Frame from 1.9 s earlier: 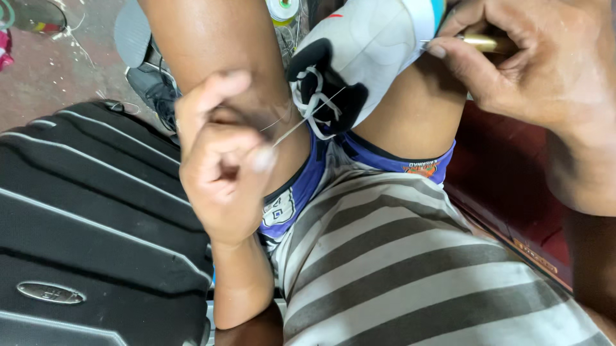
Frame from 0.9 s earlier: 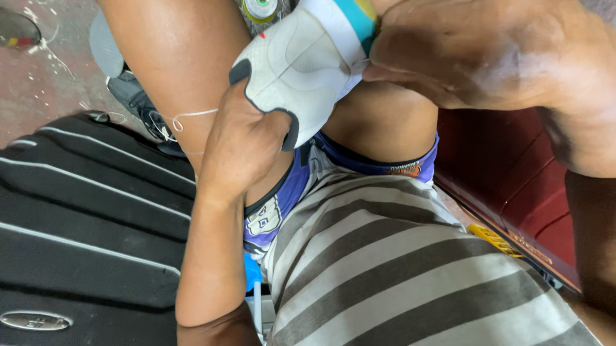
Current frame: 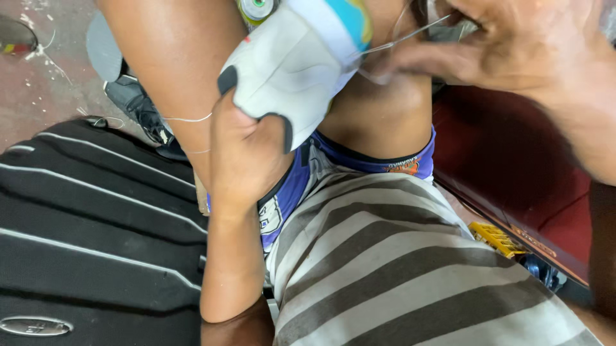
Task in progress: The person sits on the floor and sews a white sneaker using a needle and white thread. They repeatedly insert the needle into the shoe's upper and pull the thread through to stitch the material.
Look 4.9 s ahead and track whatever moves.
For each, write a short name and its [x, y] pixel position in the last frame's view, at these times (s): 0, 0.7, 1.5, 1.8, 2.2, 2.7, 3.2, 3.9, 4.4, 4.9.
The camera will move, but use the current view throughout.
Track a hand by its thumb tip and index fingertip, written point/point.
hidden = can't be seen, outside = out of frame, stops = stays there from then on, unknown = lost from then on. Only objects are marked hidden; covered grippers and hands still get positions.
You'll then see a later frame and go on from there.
white sneaker with teal sole: [294, 67] [312, 36] [312, 36] [312, 36] [312, 36] [311, 50] [286, 55] [299, 62] [284, 65] [278, 60]
brass-handled sewing awl: [450, 17] [449, 56] [447, 104] [442, 93] [435, 77] [425, 56] [382, 38] [402, 46] [400, 88] [296, 87]
white thread: [193, 119] [430, 66] [443, 78] [427, 55] [441, 79] [386, 66] [178, 103] [221, 80] [249, 139] [267, 126]
left hand: [277, 115]/[298, 72] [378, 89]/[377, 76] [395, 105]/[390, 24] [386, 120]/[353, 25] [387, 120]/[368, 27] [263, 121]/[248, 117] [118, 112]/[100, 121] [246, 99]/[239, 129] [257, 114]/[251, 117] [261, 118]/[247, 141]
right hand: [417, 61]/[460, 17] [401, 92]/[431, 63] [397, 118]/[408, 90] [425, 90]/[433, 64] [432, 90]/[432, 66] [373, 108]/[403, 15] [321, 83]/outside [374, 89]/[382, 28] [346, 100]/[361, 95] [278, 69]/[304, 62]

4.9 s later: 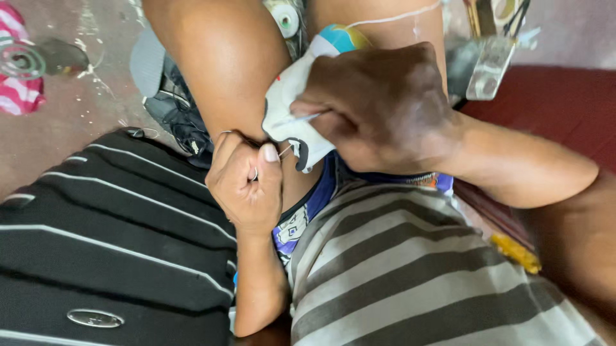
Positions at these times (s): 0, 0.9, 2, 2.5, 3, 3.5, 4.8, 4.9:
white sneaker with teal sole: [296, 91] [354, 55] [337, 43] [333, 58] [341, 72] [359, 106] [324, 76] [323, 76]
brass-handled sewing awl: [313, 116] [505, 102] [413, 62] [433, 76] [448, 86] [459, 94] hidden hidden
white thread: [285, 151] [215, 139] [215, 139] [215, 139] [234, 113] [199, 151] [221, 130] [220, 129]
left hand: [278, 137]/[265, 158] [349, 78]/[333, 55] [337, 47]/[334, 24] [351, 91]/[338, 68] [250, 135]/[251, 136] [315, 153]/[294, 147] [323, 115]/[330, 99] [322, 123]/[322, 98]
right hand: [296, 99]/[321, 93] [489, 70]/[478, 54] [438, 69]/[418, 54] [422, 109]/[406, 76] [408, 77]/[423, 69] [437, 90]/[448, 88] [398, 87]/[411, 80] [404, 86]/[417, 81]

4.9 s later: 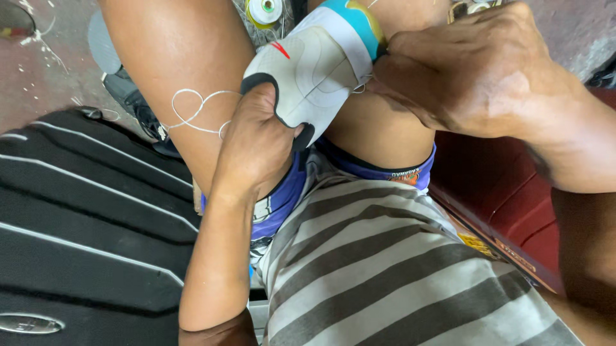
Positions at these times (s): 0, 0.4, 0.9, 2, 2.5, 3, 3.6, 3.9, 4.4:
white sneaker with teal sole: [310, 72] [314, 79] [305, 74] [332, 62] [332, 62] [332, 62] [361, 47] [350, 57] [350, 57]
brass-handled sewing awl: hidden hidden [423, 69] hidden hidden [536, 47] [423, 108] [467, 121] hidden
white thread: [197, 111] [191, 115] [191, 113] [420, 89] [372, 83] [387, 90] [427, 83] [464, 91] [432, 96]
left hand: [306, 120]/[308, 96] [299, 117]/[303, 99] [290, 120]/[298, 99] [358, 126]/[350, 92] [314, 118]/[312, 81] [319, 115]/[324, 82] [348, 106]/[350, 54] [394, 124]/[411, 63] [411, 142]/[400, 62]
right hand: [389, 86]/[403, 81] [376, 92]/[378, 87] [384, 92]/[443, 68] [409, 77]/[419, 47] [456, 51]/[456, 36] [490, 54]/[504, 32] [395, 107]/[414, 55] [426, 134]/[440, 120] [447, 100]/[448, 91]

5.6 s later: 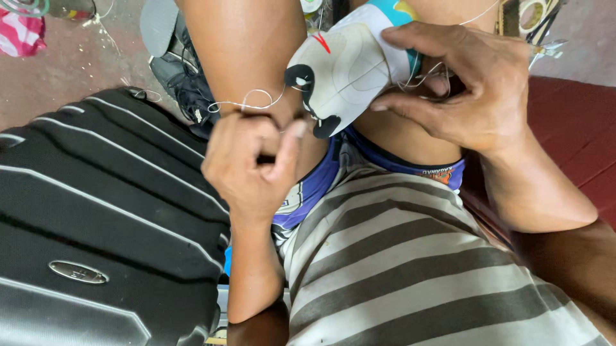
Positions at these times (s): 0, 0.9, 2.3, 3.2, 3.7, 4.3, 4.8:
white sneaker with teal sole: [351, 69] [389, 52] [403, 37] [386, 48] [386, 20] [368, 26] [378, 37]
brass-handled sewing awl: [448, 69] [492, 57] [497, 65] [512, 107] [468, 67] [476, 19] [539, 40]
white thread: [252, 101] [210, 119] [219, 98] [228, 100] [248, 97] [246, 106] [426, 74]
left hand: [301, 114]/[270, 122] [55, 171]/[69, 166] [343, 55]/[318, 82] [340, 87]/[323, 75] [359, 80]/[332, 81] [342, 71]/[333, 71] [338, 75]/[346, 46]
right hand: [375, 100]/[401, 31] [422, 71]/[459, 12] [421, 74]/[463, 12] [466, 108]/[472, 102] [432, 61]/[443, 70] outside/[443, 28] outside/[511, 36]

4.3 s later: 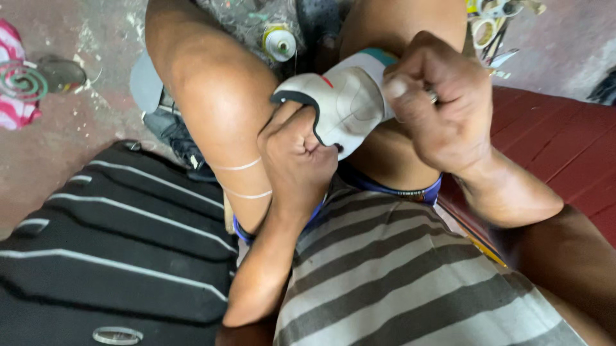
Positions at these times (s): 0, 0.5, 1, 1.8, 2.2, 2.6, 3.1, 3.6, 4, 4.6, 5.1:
white sneaker with teal sole: [342, 104] [320, 100] [333, 110] [324, 97] [339, 97] [340, 84] [368, 94] [373, 91] [371, 97] [381, 92] [355, 102]
brass-handled sewing awl: [430, 96] [484, 104] [532, 111] [405, 123] [426, 118] [452, 113] [482, 107] [483, 102] [492, 110] [482, 111] [465, 119]
white thread: [239, 167] [397, 117] [453, 92] [238, 161] [238, 161] [238, 161] [216, 158] [232, 190] [301, 162] [266, 161] [251, 187]
left hand: [323, 130]/[315, 134] [319, 133]/[324, 110] [337, 167]/[354, 110] [353, 128]/[342, 106] [362, 137]/[339, 118] [356, 143]/[321, 129] [282, 167]/[257, 139] [323, 162]/[293, 124] [300, 169]/[288, 166] [366, 137]/[360, 129] [330, 146]/[339, 150]
right hand: [396, 83]/[405, 100] [481, 79]/[461, 101] [548, 80]/[506, 81] [419, 129]/[404, 111] [427, 144]/[408, 116] [395, 115]/[406, 106] [450, 102]/[463, 104] [450, 100]/[466, 101] [457, 105]/[470, 101] [451, 112]/[460, 112] [436, 119]/[445, 113]

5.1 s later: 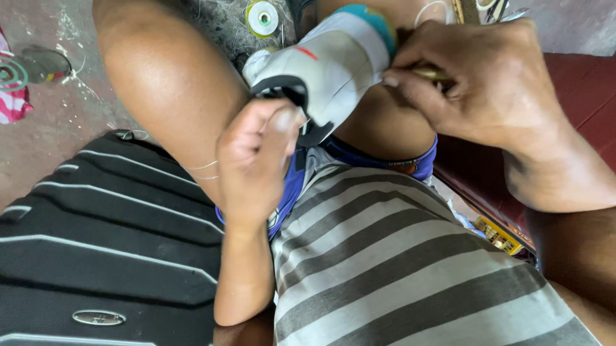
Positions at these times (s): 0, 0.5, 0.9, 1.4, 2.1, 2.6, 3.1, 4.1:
white sneaker with teal sole: [322, 72] [311, 78] [308, 78] [311, 78] [308, 72] [300, 79] stops
brass-handled sewing awl: [428, 74] hidden hidden hidden [402, 63] [459, 71] [418, 103] [401, 128]
white thread: [204, 168] [207, 163] [201, 161] [198, 159] [199, 160] [363, 86] [418, 18] [334, 103]
left hand: [282, 118]/[294, 122] [302, 98]/[315, 97] [305, 95]/[317, 94] [306, 106]/[318, 90] [292, 109]/[302, 99] [254, 136]/[238, 125] [345, 109]/[344, 94] [342, 107]/[353, 47]
right hand: [396, 77]/[405, 69] [367, 91]/[387, 81] [368, 90]/[374, 82] [371, 91]/[379, 86] [362, 81]/[401, 53] [411, 85]/[456, 61] [382, 152]/[388, 81] [384, 121]/[396, 99]

